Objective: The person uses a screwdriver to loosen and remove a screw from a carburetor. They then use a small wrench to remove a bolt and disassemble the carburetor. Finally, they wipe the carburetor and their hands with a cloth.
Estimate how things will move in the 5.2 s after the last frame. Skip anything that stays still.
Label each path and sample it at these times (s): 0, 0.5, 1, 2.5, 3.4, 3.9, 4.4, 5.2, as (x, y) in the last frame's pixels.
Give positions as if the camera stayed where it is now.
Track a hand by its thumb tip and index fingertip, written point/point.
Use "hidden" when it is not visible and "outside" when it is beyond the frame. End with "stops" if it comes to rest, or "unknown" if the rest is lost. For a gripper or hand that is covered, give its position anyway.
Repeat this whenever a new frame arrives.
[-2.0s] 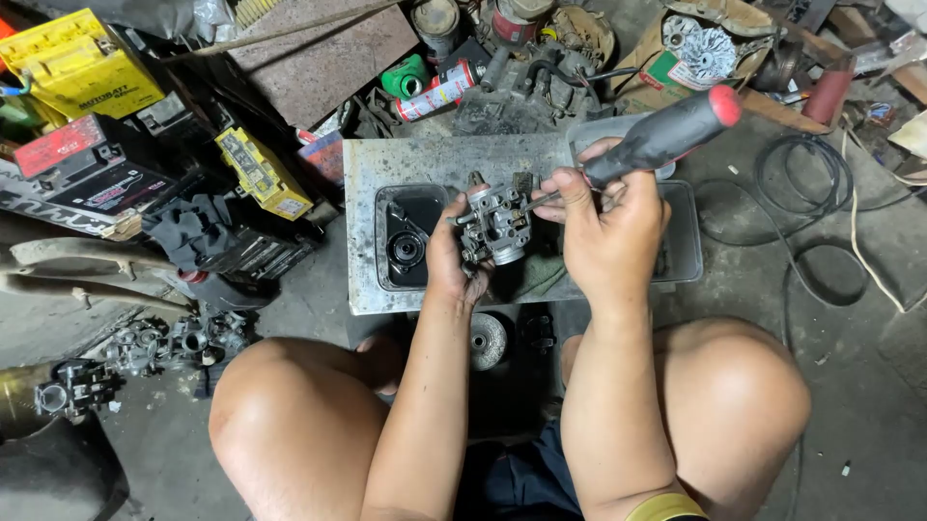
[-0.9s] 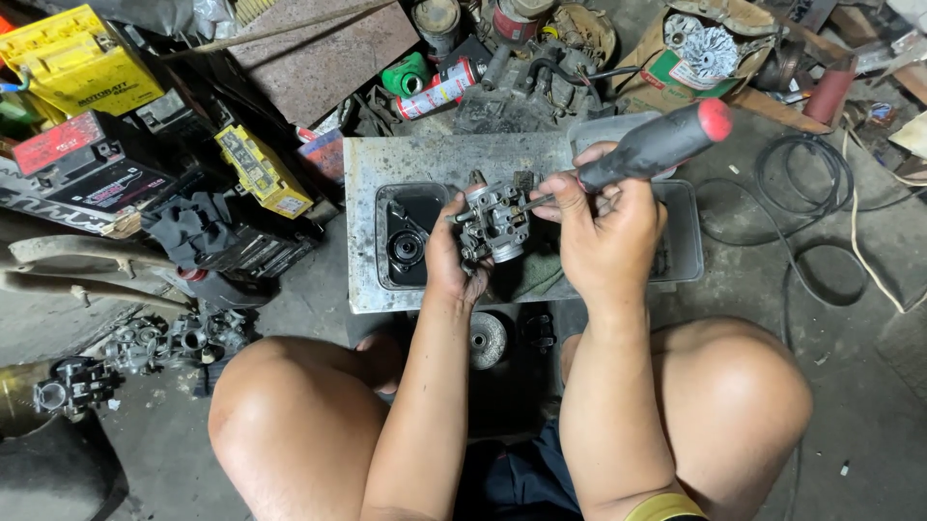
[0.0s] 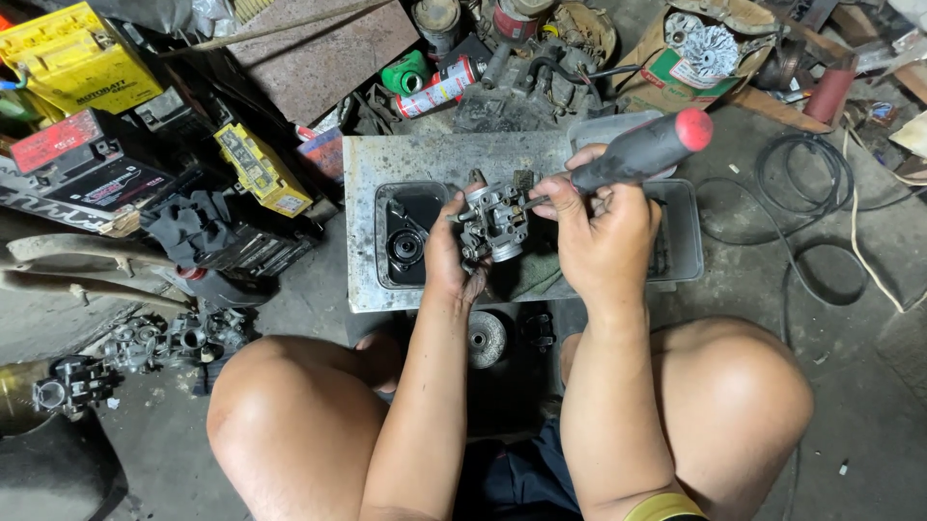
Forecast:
black and red screwdriver: (620, 162) (607, 174) (636, 176) (643, 173) (626, 200) (641, 202) stops
silver metal carburetor: (492, 224) (490, 229) (505, 234) (506, 236) (505, 237) (508, 238) stops
left hand: (457, 198)/(475, 189) (460, 200)/(474, 190) (466, 202)/(479, 197) (475, 209)/(492, 211) (475, 210)/(494, 210) (477, 211)/(496, 210) stops
right hand: (550, 173)/(574, 167) (544, 185)/(561, 182) (572, 178)/(584, 171) (614, 177)/(599, 171) (655, 209)/(691, 177) (643, 198)/(662, 175) (662, 213)/(660, 153) (678, 200)/(718, 145)

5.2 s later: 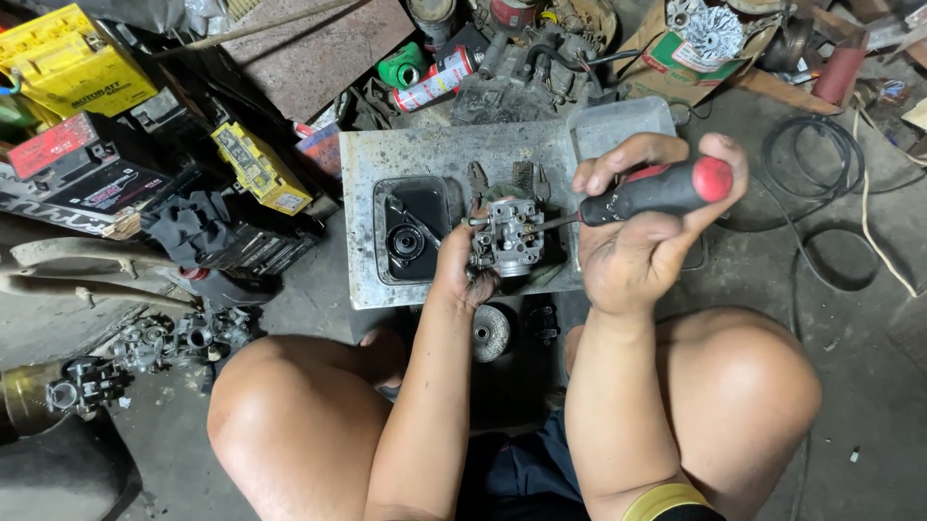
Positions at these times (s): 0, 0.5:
right hand: (672, 194)/(713, 137) (683, 204)/(734, 130)

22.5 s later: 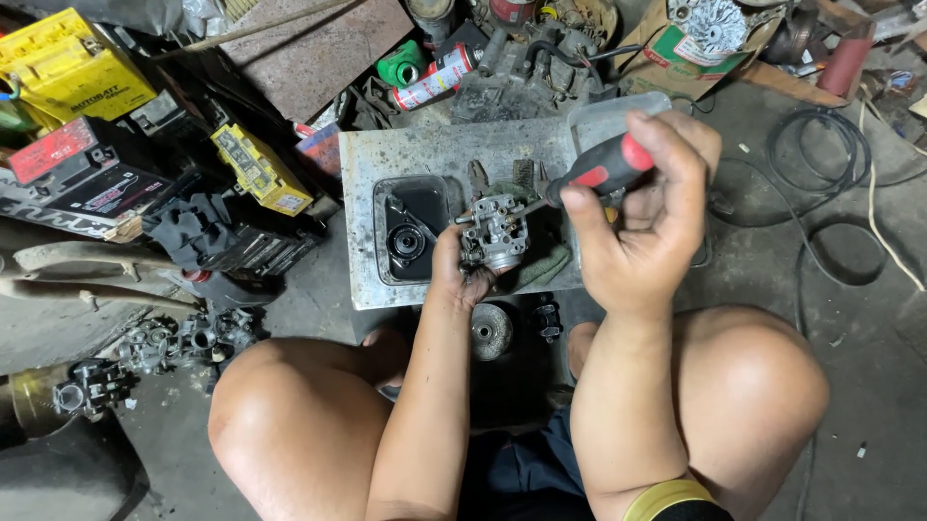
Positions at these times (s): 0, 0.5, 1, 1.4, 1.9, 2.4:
black and red screwdriver: (588, 175) (583, 177) (598, 170) (586, 160) (537, 173) (536, 163)
silver metal carburetor: hidden hidden (494, 233) (489, 235) (478, 230) (463, 228)
right hand: (574, 182)/(630, 123) (574, 183)/(655, 115) (565, 183)/(586, 130) (544, 182)/(543, 160) (498, 225)/(522, 193) (506, 201)/(520, 187)

